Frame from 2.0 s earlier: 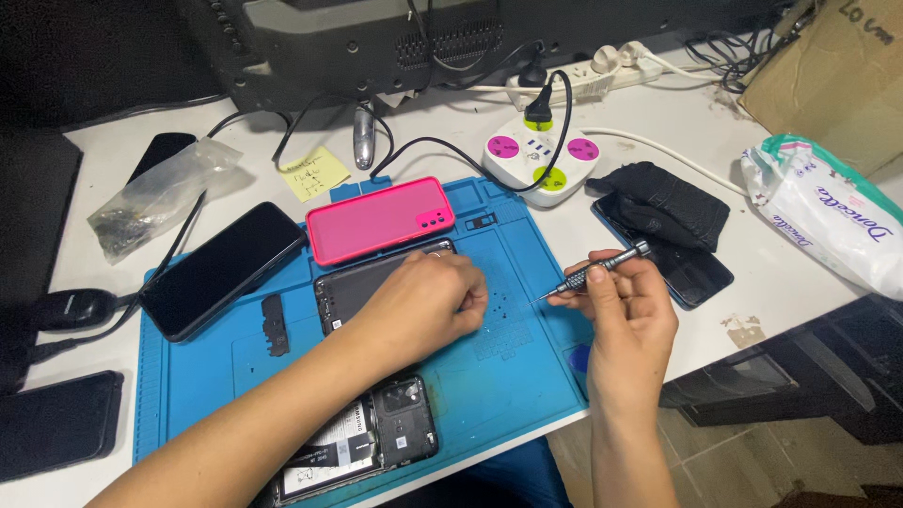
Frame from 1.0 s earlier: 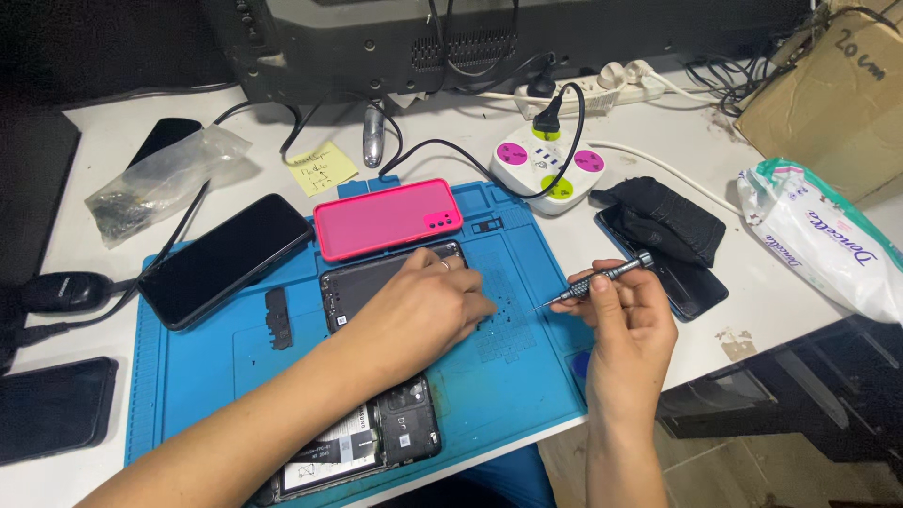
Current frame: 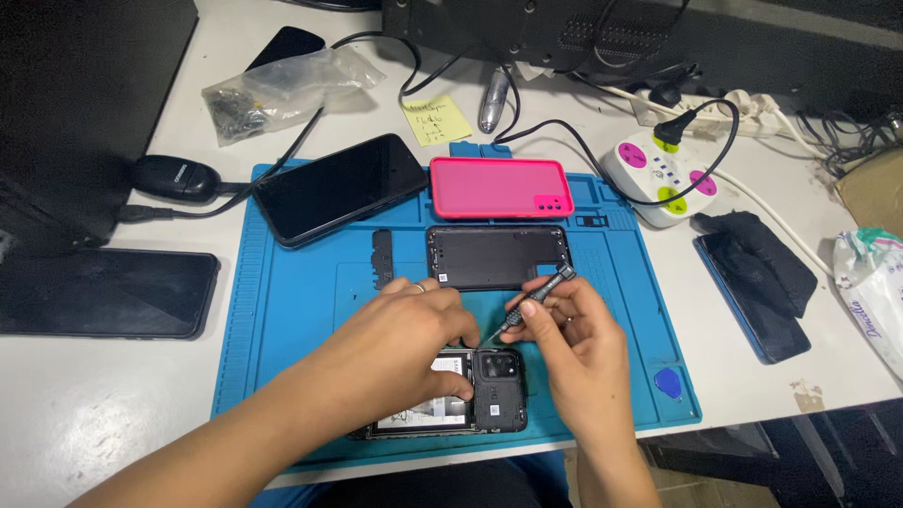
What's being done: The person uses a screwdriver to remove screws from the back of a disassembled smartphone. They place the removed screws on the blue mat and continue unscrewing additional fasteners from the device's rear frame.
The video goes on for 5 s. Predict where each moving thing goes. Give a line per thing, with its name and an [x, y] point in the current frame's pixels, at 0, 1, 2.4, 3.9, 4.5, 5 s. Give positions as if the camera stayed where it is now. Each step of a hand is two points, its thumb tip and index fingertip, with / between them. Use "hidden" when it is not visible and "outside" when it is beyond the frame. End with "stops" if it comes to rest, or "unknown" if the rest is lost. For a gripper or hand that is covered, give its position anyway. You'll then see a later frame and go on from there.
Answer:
metal precision screwdriver: [526, 306] [496, 286] [538, 352] [771, 314] [760, 315] [616, 326]
left hand: [465, 403]/[467, 352] [464, 402]/[465, 348] [466, 398]/[465, 347] [575, 297]/[578, 300] [555, 310]/[560, 303] [478, 460]/[503, 349]
right hand: [527, 304]/[526, 297] [498, 291]/[487, 275] [538, 361]/[536, 342] [779, 317]/[772, 305] [773, 318]/[764, 307] [610, 329]/[615, 310]

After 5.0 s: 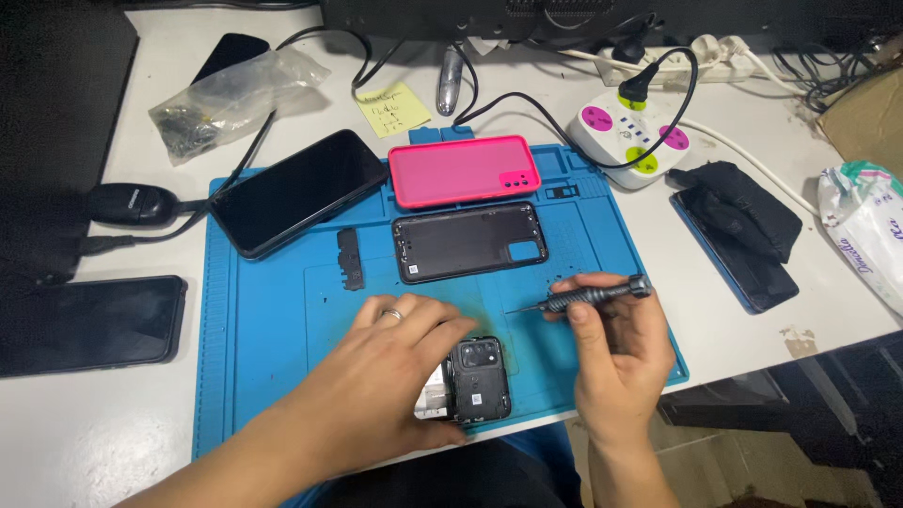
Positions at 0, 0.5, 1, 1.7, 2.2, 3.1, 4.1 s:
metal precision screwdriver: [586, 296] [589, 303] [596, 308] [580, 316] [553, 326] [529, 332] [529, 324]
left hand: [465, 445]/[478, 333] [465, 430]/[474, 344] stops
right hand: [579, 301]/[584, 280] [583, 306]/[585, 288] [588, 312]/[593, 295] [572, 323]/[571, 303] [545, 333]/[539, 318] [518, 340]/[490, 327] [523, 327]/[530, 303]

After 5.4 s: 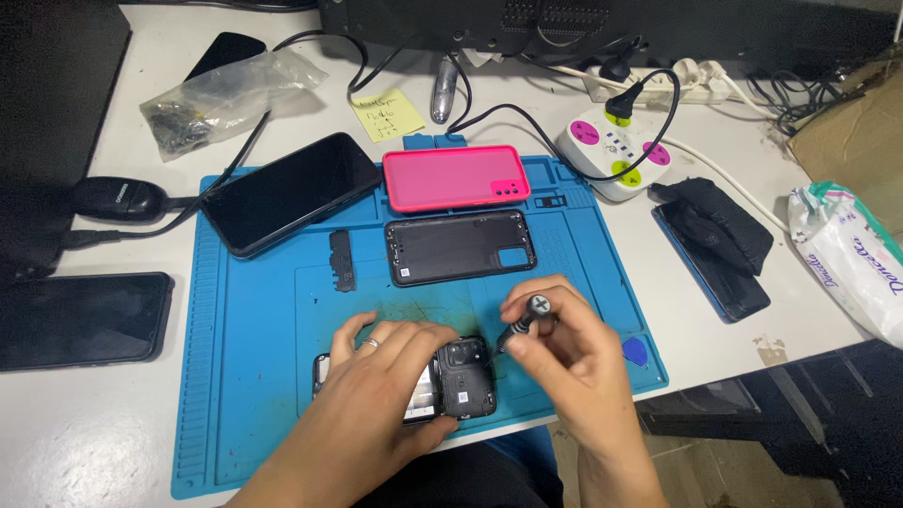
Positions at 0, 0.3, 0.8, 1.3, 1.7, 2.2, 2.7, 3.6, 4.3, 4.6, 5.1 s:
metal precision screwdriver: [519, 327] [548, 325] [632, 306] [674, 301] [670, 300] [669, 301] [667, 298] [570, 330] [539, 352] [541, 353] [517, 364]
left hand: [449, 427]/[456, 348] [453, 428]/[459, 348] [484, 355]/[471, 373] [502, 350]/[488, 361] [529, 310]/[516, 309] [530, 289]/[525, 291] [484, 299]/[488, 297] [454, 416]/[442, 334] [451, 415]/[445, 337] stops
right hand: [509, 335]/[507, 322] [529, 331]/[526, 312] [630, 296]/[632, 286] [679, 292]/[676, 283] [675, 290]/[669, 280] [675, 290]/[670, 280] [673, 294]/[672, 280] [564, 327]/[565, 316] [530, 351]/[523, 344] [530, 351]/[525, 344] [523, 363]/[490, 346]

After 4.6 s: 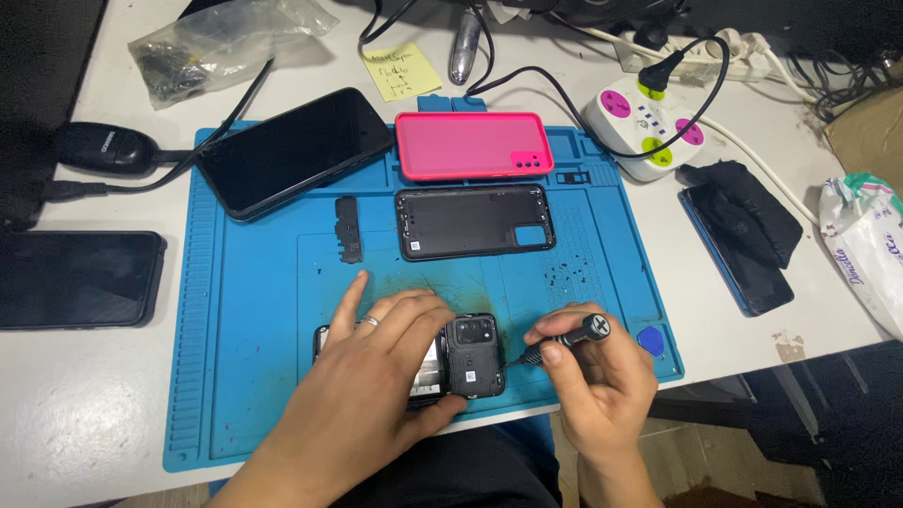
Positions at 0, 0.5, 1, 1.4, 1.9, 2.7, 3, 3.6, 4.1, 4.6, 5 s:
metal precision screwdriver: [562, 343] [537, 355] [535, 343] [535, 343] [541, 345] [543, 350] [552, 347] [545, 349] [552, 350] [567, 341] [567, 342]
right hand: [550, 341]/[543, 332] [544, 354]/[507, 334] [549, 343]/[511, 324] [547, 346]/[523, 339] [536, 347]/[548, 345] [534, 357]/[519, 330] [534, 354]/[538, 342] [545, 360]/[522, 314] [536, 355]/[521, 345] [555, 339]/[548, 333] [550, 342]/[543, 335]

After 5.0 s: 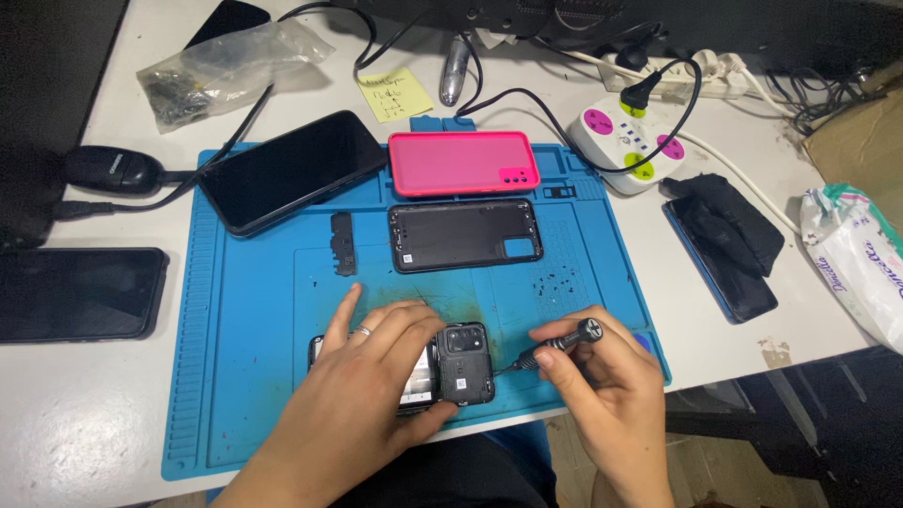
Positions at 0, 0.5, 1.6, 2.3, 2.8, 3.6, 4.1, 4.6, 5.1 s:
metal precision screwdriver: [555, 347] [569, 364] [543, 348] [527, 323] [525, 327] [532, 346] [546, 353] [555, 375] [552, 399]
right hand: [539, 347]/[532, 341] [568, 366]/[552, 353] [546, 354]/[519, 344] [531, 331]/[508, 322] [529, 336]/[507, 328] [535, 351]/[515, 323] [523, 358]/[531, 350] [558, 372]/[538, 368] [540, 401]/[522, 392]

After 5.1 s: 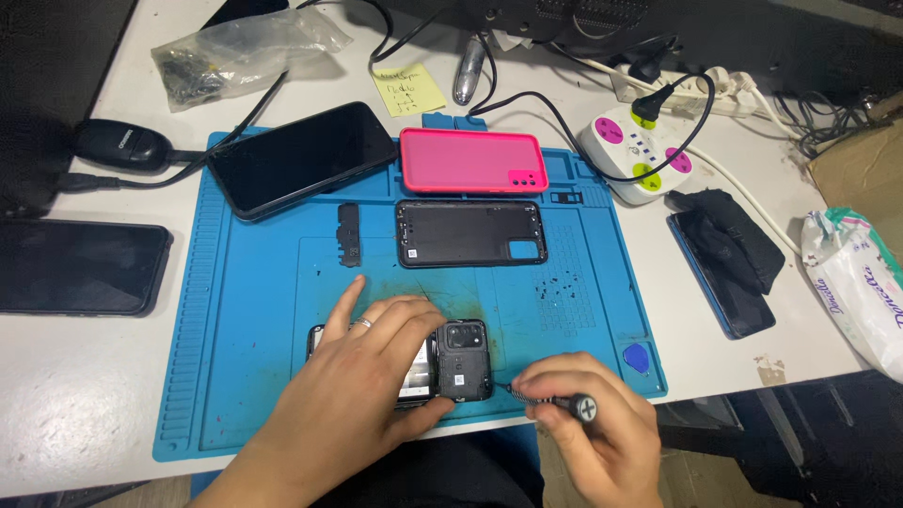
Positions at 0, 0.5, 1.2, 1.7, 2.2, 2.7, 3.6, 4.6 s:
metal precision screwdriver: [553, 399] [560, 398] [560, 398] [559, 402] [564, 374] [568, 378] [539, 377] [533, 359]
right hand: [541, 400]/[523, 391] [564, 400]/[543, 388] [563, 403]/[540, 391] [562, 407]/[539, 394] [573, 371]/[560, 366] [583, 379]/[562, 370] [540, 382]/[509, 360] [547, 355]/[507, 340]

